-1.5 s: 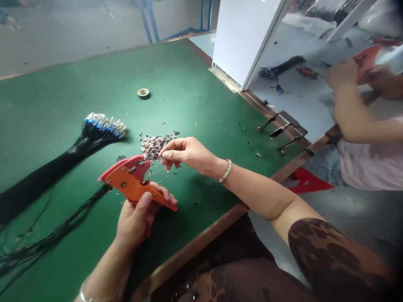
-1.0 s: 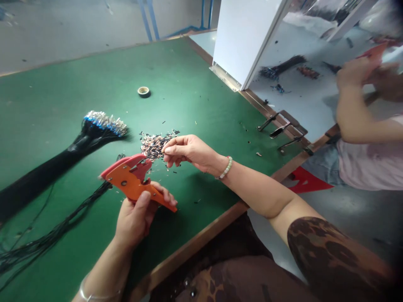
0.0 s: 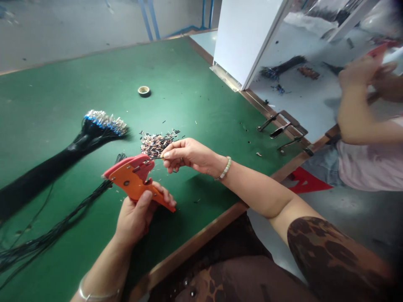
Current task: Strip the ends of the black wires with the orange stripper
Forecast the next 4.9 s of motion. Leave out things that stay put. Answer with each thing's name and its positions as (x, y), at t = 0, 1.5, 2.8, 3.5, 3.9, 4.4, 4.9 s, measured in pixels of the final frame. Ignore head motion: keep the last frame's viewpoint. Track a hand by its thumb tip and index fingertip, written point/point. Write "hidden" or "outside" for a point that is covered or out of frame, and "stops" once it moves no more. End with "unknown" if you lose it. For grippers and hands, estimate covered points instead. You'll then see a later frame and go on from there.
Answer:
short black wire: (157, 159) (159, 158) (164, 149) (163, 152) stops
left hand: (150, 190)/(162, 191) (155, 189)/(154, 207) (126, 180)/(165, 186) (116, 190)/(163, 193) (122, 193)/(161, 194) (131, 191)/(153, 191) (134, 187)/(156, 186)
right hand: (162, 156)/(164, 157) (158, 157)/(165, 158) (166, 145)/(167, 146) (165, 150)/(165, 151) (165, 150)/(166, 151) (163, 153)/(167, 154) (164, 151)/(169, 152)

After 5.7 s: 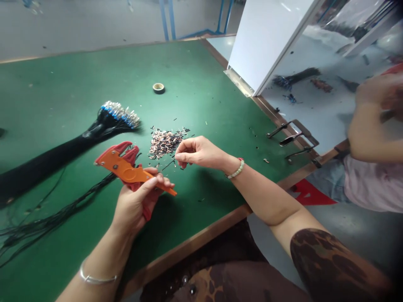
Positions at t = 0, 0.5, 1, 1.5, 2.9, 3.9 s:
orange and red wire stripper: (126, 168) (131, 169) (137, 170) (138, 170) (133, 168) hidden
short black wire: (169, 164) (167, 166) (167, 167) (167, 168) (173, 158) (154, 174)
left hand: (159, 179)/(155, 171) (162, 178)/(158, 174) (165, 180)/(164, 180) (165, 179)/(163, 180) (163, 178)/(159, 164) unknown
right hand: (171, 161)/(179, 161) (167, 162)/(175, 162) (163, 162)/(173, 162) (165, 161)/(173, 162) (172, 147)/(182, 151) (158, 183)/(157, 186)

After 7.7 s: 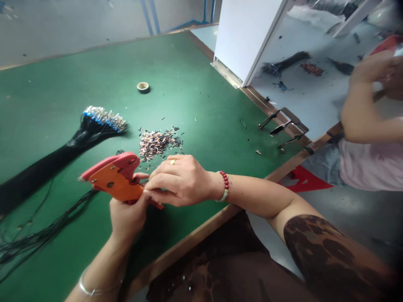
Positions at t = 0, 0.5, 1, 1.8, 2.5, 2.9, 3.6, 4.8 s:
orange and red wire stripper: (117, 180) (114, 177) (101, 178) (127, 181) (125, 182) (126, 182) (126, 183) (105, 182)
short black wire: (142, 186) (142, 185) (159, 140) (150, 156) (150, 156) (151, 156) (152, 157) (150, 176)
left hand: (151, 186)/(143, 180) (150, 182)/(142, 180) (139, 187)/(142, 185) (155, 193)/(162, 191) (152, 192)/(158, 196) (152, 191)/(155, 201) (154, 190)/(151, 207) (148, 183)/(151, 188)
right hand: (146, 195)/(148, 189) (147, 191)/(148, 186) (157, 135)/(166, 144) (151, 149)/(161, 154) (150, 152)/(162, 155) (148, 152)/(162, 156) (148, 153)/(161, 157) (144, 172)/(159, 170)

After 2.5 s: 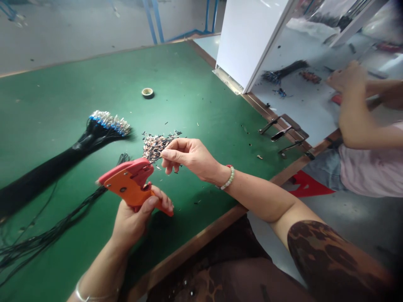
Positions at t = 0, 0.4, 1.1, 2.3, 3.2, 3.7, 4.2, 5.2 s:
orange and red wire stripper: (130, 185) (130, 186) (131, 186) (111, 185) (105, 182) (125, 186) stops
short black wire: (156, 160) (157, 160) (157, 161) (154, 179) (163, 152) (146, 176) (145, 181) (146, 188)
left hand: (156, 195)/(161, 200) (156, 195)/(158, 205) (157, 194)/(154, 210) (152, 187)/(154, 191) (147, 185)/(141, 175) (160, 191)/(160, 188) (161, 192)/(158, 193) (156, 189)/(153, 188)
right hand: (156, 156)/(166, 159) (155, 156)/(167, 160) (154, 157)/(166, 161) (150, 176)/(163, 173) (161, 149)/(169, 152) (154, 180)/(151, 179) (152, 189)/(147, 186) (150, 196)/(150, 192)

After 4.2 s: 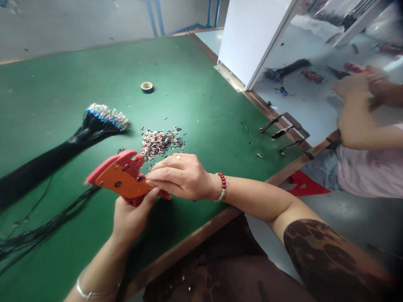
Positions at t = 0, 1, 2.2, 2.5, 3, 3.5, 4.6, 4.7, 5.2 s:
orange and red wire stripper: (124, 180) (122, 181) (122, 179) (116, 177) (134, 181) stops
short black wire: (144, 177) (144, 184) (144, 184) (147, 169) (152, 159) (154, 158) stops
left hand: (160, 189)/(157, 190) (155, 185)/(152, 184) (155, 184)/(150, 203) (153, 185)/(149, 185) (162, 194)/(159, 188) (160, 193)/(160, 190) (160, 189)/(156, 202) stops
right hand: (151, 185)/(146, 182) (149, 192)/(148, 188) (147, 190)/(151, 187) (154, 168)/(157, 170) (155, 151)/(162, 157) (155, 149)/(163, 157) (151, 159)/(162, 161) stops

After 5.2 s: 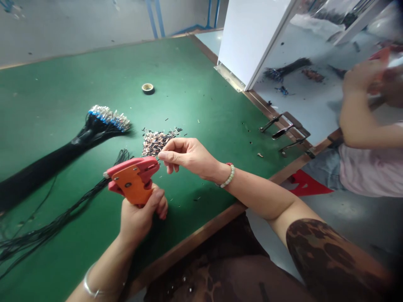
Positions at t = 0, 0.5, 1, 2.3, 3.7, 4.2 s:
orange and red wire stripper: (133, 182) (109, 179) (110, 180) (109, 177) (122, 177) (124, 177)
short black wire: (157, 159) (153, 171) (152, 178) (156, 169) (155, 177) (187, 121)
left hand: (162, 188)/(157, 201) (151, 183)/(151, 184) (148, 180)/(151, 186) (150, 180)/(148, 178) (156, 183)/(158, 187) (156, 183)/(156, 189)
right hand: (151, 158)/(163, 160) (149, 170)/(163, 167) (148, 178)/(161, 175) (153, 164)/(168, 164) (147, 177)/(162, 173) (183, 116)/(192, 127)

